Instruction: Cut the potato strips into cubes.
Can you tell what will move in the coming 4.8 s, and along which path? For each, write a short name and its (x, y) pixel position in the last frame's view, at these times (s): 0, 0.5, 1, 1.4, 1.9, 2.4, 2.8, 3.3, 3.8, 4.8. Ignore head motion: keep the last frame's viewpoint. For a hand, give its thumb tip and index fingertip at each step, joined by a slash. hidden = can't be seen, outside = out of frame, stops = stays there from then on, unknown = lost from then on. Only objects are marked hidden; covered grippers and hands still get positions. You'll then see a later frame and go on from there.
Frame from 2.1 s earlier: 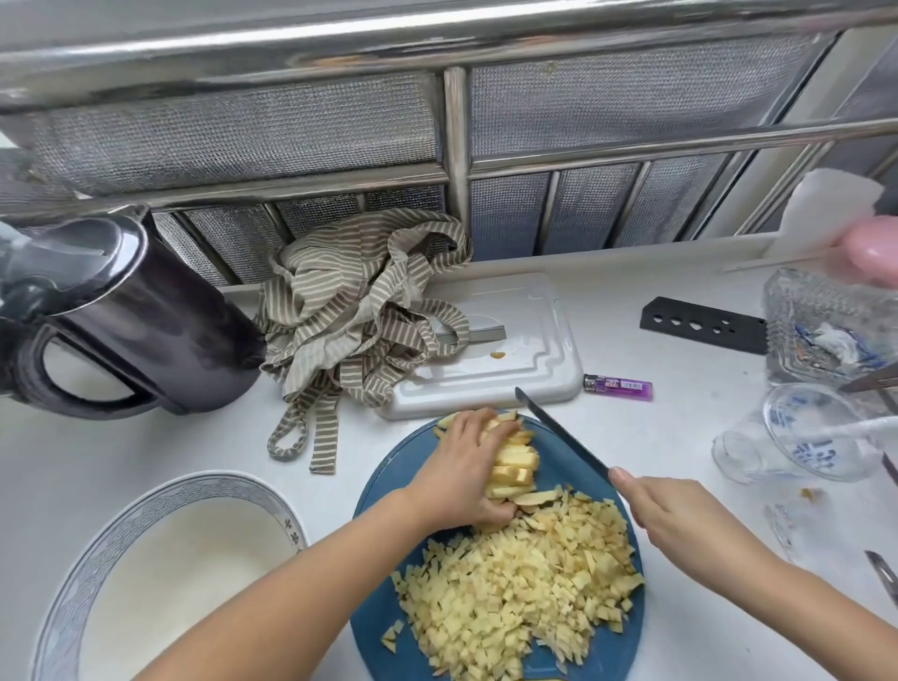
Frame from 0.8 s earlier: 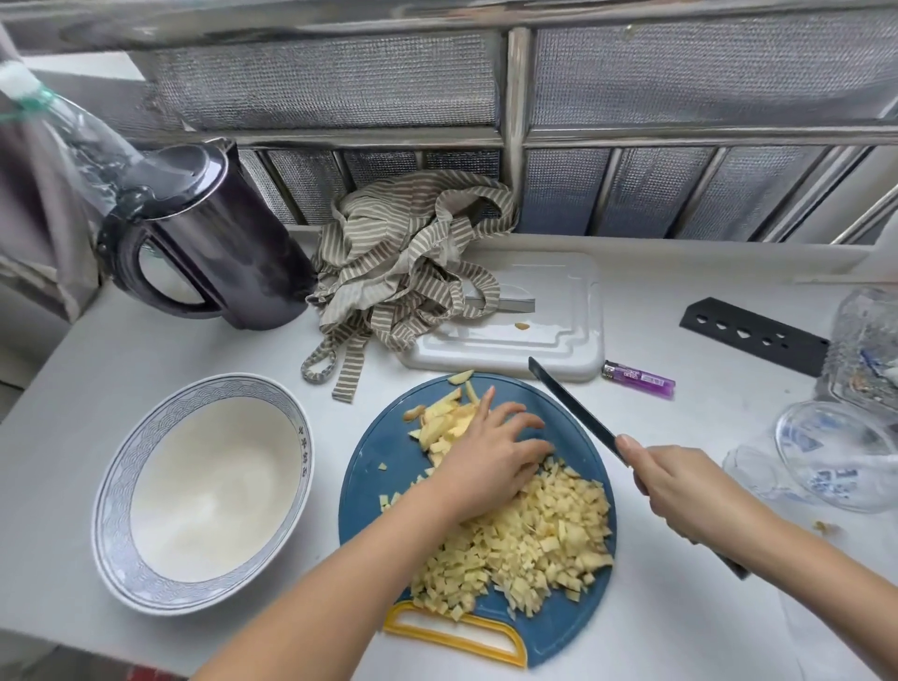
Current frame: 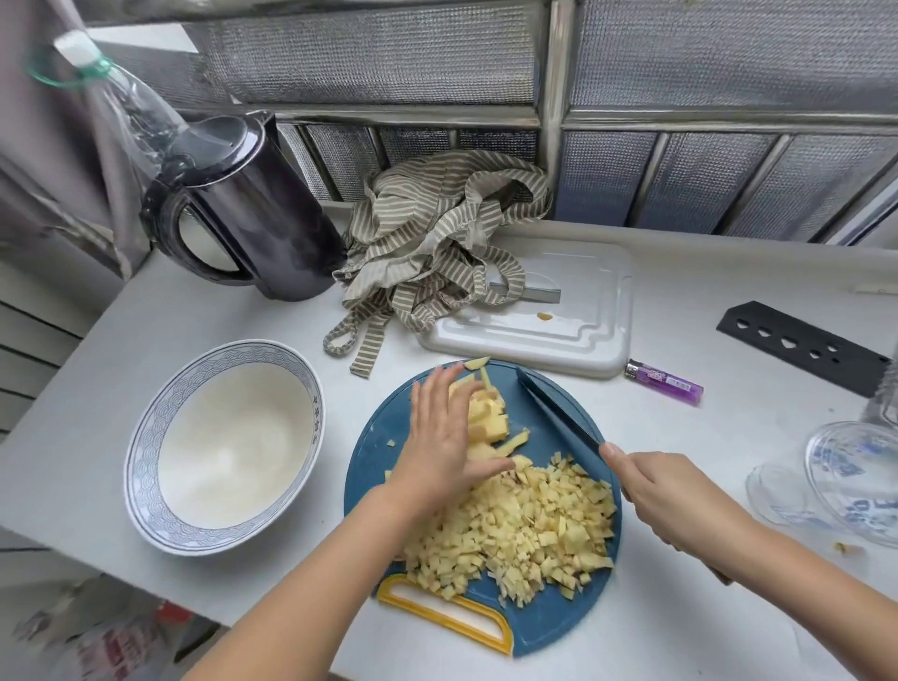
black kitchen knife: (575, 427) (521, 396) (532, 387) (517, 423) (505, 417) (501, 412) (497, 407) (519, 413) (509, 418) (492, 408)
left hand: (513, 458)/(483, 385) (516, 448)/(447, 362) (516, 435)/(457, 369) (530, 433)/(446, 382) (518, 429)/(436, 386) (519, 425)/(437, 390) (519, 420)/(439, 387) (519, 422)/(439, 385) (514, 420)/(430, 392) (495, 424)/(430, 395)
right hand: (603, 442)/(641, 494) (545, 396)/(589, 435) (558, 400)/(595, 446) (549, 439)/(575, 476) (530, 428)/(567, 464) (522, 420)/(562, 453) (514, 406)/(556, 445) (544, 417)/(587, 451) (538, 426)/(583, 465) (512, 406)/(554, 441)

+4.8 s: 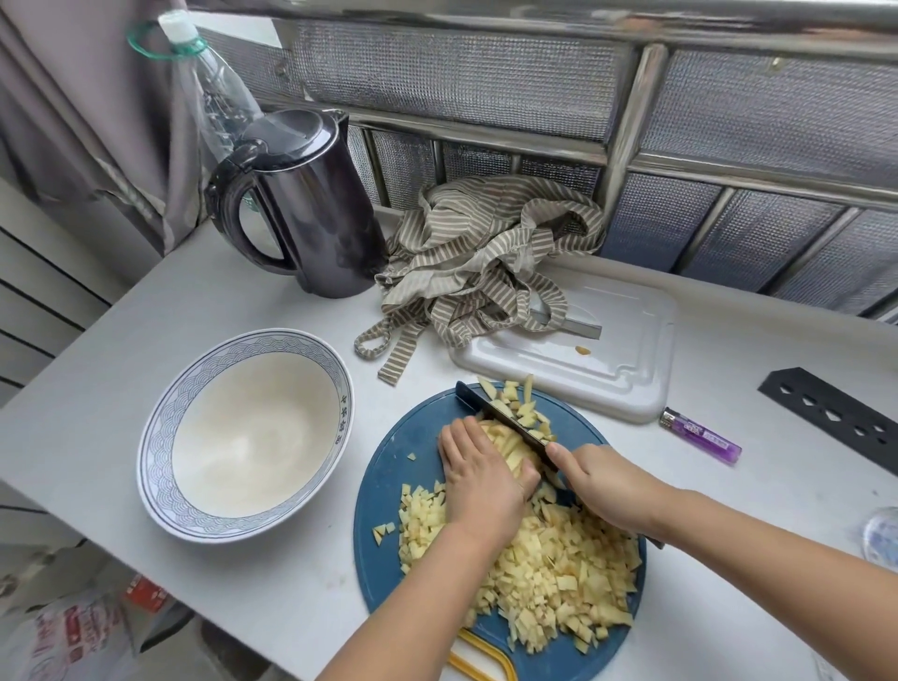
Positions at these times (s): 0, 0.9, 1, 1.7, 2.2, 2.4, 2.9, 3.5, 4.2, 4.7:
black kitchen knife: (525, 435) (614, 425) (618, 428) (589, 466) (574, 461) (549, 466) (541, 458) (514, 448) (528, 434) (521, 449)
bunch of potato strips: (514, 434) (520, 464) (521, 464) (515, 440) (513, 437) (515, 437) (515, 433) (513, 434) (507, 439) (503, 440)
left hand: (523, 452)/(459, 412) (524, 382)/(519, 391) (532, 371)/(528, 386) (547, 457)/(469, 384) (528, 451)/(461, 405) (531, 457)/(468, 416) (524, 454)/(454, 418) (522, 458)/(453, 424) (537, 464)/(448, 419) (534, 465)/(426, 437)
right hand: (547, 437)/(587, 479) (642, 431)/(659, 490) (645, 434)/(662, 494) (624, 487)/(656, 529) (610, 490)/(642, 536) (578, 482)/(615, 530) (568, 460)/(611, 505) (536, 453)/(578, 499) (551, 429)/(587, 478) (555, 455)/(602, 486)

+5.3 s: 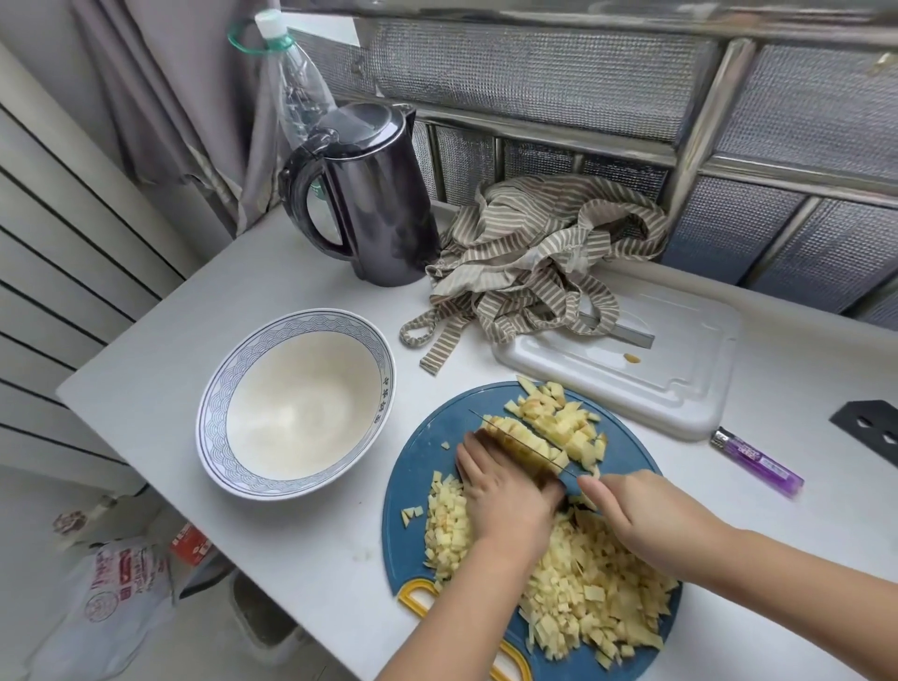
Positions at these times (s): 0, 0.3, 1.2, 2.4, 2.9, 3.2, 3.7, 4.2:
black kitchen knife: (544, 466) (538, 454) (544, 442) (556, 437) (546, 458) (542, 457) (533, 462) (522, 463)
left hand: (554, 472)/(473, 430) (553, 470)/(471, 427) (548, 465)/(471, 425) (555, 472)/(465, 427) (558, 474)/(464, 428) (557, 478)/(463, 446) (564, 512)/(484, 494) (553, 501)/(468, 465)
right hand: (580, 478)/(616, 518) (573, 461)/(618, 503) (569, 433)/(618, 474) (588, 442)/(629, 496) (580, 468)/(628, 508) (574, 459)/(626, 500) (569, 472)/(621, 510) (554, 469)/(606, 512)

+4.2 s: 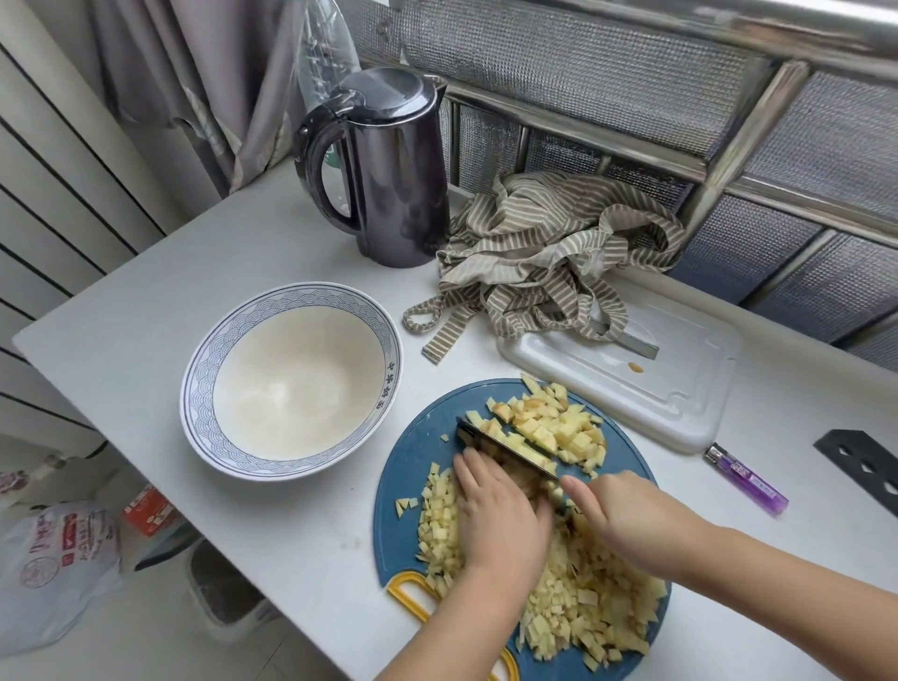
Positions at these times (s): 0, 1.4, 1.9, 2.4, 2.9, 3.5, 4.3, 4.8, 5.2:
black kitchen knife: (528, 465) (577, 428) (578, 436) (577, 439) (536, 457) (527, 472) (517, 468) (542, 483) (546, 491)
left hand: (550, 504)/(466, 460) (463, 414)/(464, 410) (476, 408)/(461, 426) (484, 412)/(479, 415) (457, 424)/(456, 417) (516, 484)/(500, 491) (522, 478)/(504, 498) (507, 490)/(506, 502) (505, 491)/(507, 500)
right hand: (561, 474)/(609, 520) (613, 442)/(644, 498) (614, 455)/(641, 513) (612, 459)/(643, 519) (565, 472)/(607, 528) (564, 486)/(607, 527) (546, 473)/(596, 513) (577, 487)/(615, 535) (576, 487)/(623, 538)

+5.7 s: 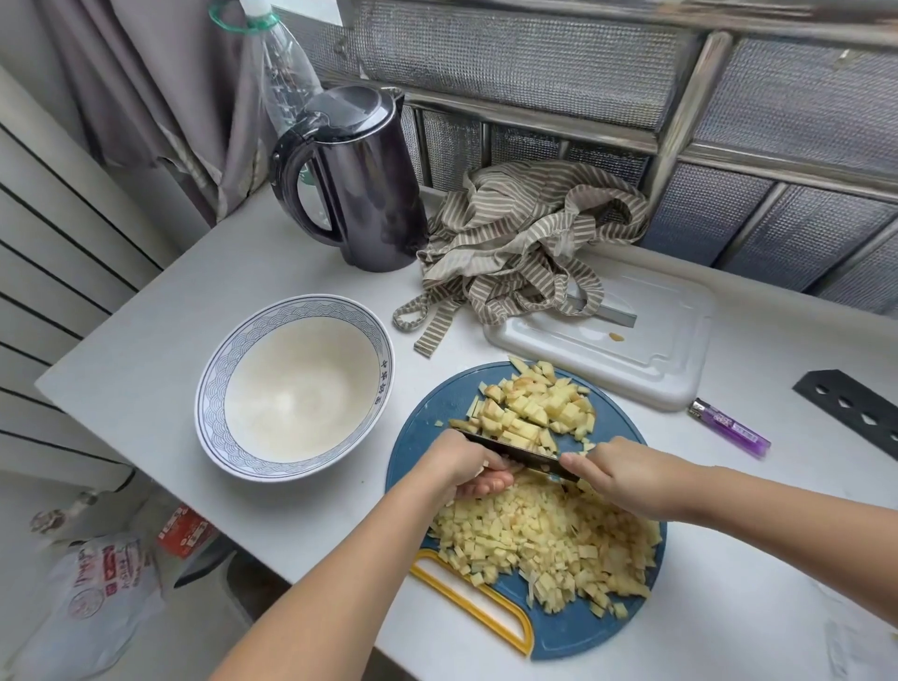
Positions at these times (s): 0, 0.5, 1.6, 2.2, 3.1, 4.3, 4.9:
black kitchen knife: (530, 459) (505, 452) (572, 412) (566, 381) (625, 482) (643, 479) (719, 499)
bunch of potato strips: (528, 414) (526, 415) (535, 420) (530, 418) (535, 429) (550, 423) (550, 423)
left hand: (496, 467)/(505, 473) (495, 465)/(504, 474) (512, 416)/(495, 421) (514, 412)/(488, 396) (514, 387)/(518, 373) (565, 459)/(656, 415) (546, 388)/(564, 360)
right hand: (557, 450)/(608, 480) (532, 448)/(584, 478) (604, 416)/(639, 471) (595, 385)/(625, 435) (648, 460)/(654, 544) (671, 504)/(687, 513) (715, 550)/(745, 592)

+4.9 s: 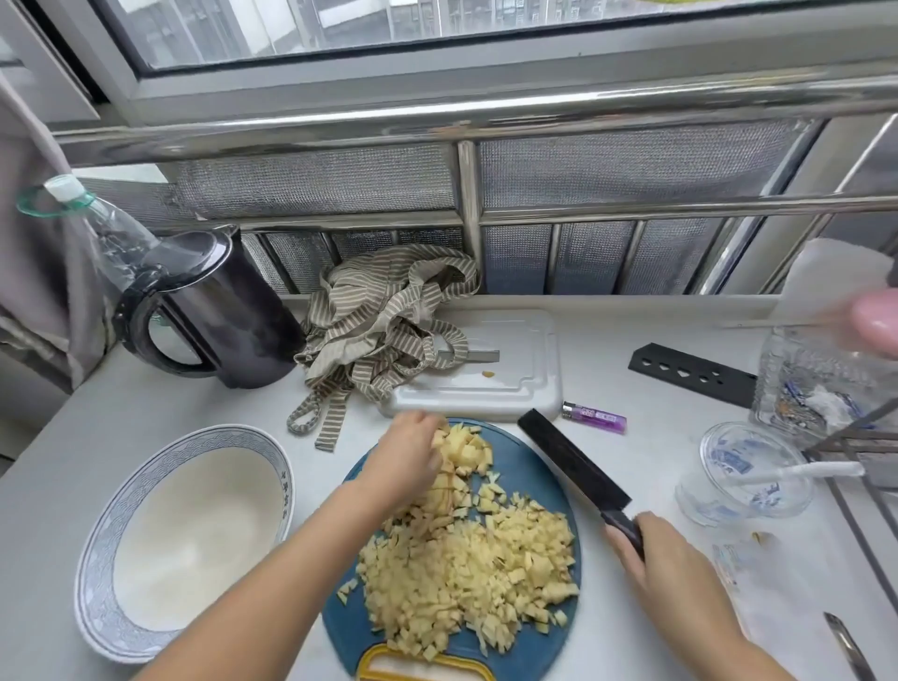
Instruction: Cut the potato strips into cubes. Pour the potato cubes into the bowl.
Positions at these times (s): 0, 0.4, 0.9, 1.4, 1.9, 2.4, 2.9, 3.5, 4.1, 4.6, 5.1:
black kitchen knife: (592, 482) (603, 494) (616, 489) (621, 496) (621, 496) (621, 496) (621, 496) (621, 496) (621, 496) (621, 496) hidden
round blue cutting board: (452, 557) (452, 557) (452, 557) (452, 557) (452, 559) (463, 557) (498, 528) (361, 547) (124, 577) (29, 551) (32, 545)
bunch of potato strips: (452, 469) (452, 469) (452, 469) (452, 469) (452, 469) (440, 479) (448, 451) (299, 455) (67, 488) outside (17, 461)
pile of diced potato: (467, 576) (467, 576) (467, 576) (467, 576) (467, 576) (478, 579) (508, 541) (363, 559) (112, 586) (36, 551) (37, 565)
left hand: (436, 441)/(445, 410) (490, 378)/(497, 367) (489, 380)/(492, 378) (404, 493)/(412, 479) (333, 512)/(314, 548) (335, 504)/(334, 541) (338, 509)/(327, 561) (201, 491)/(182, 436) outside/(55, 532) outside outside
right hand: (605, 525)/(636, 551) (614, 568)/(638, 564) (628, 544)/(650, 538) (590, 548)/(595, 531) (607, 548)/(606, 548) (576, 488)/(547, 516) (600, 435)/(577, 465) (470, 415)/(451, 449) (286, 406)/(268, 439) (103, 455)/(116, 419) (109, 469)/(115, 452)

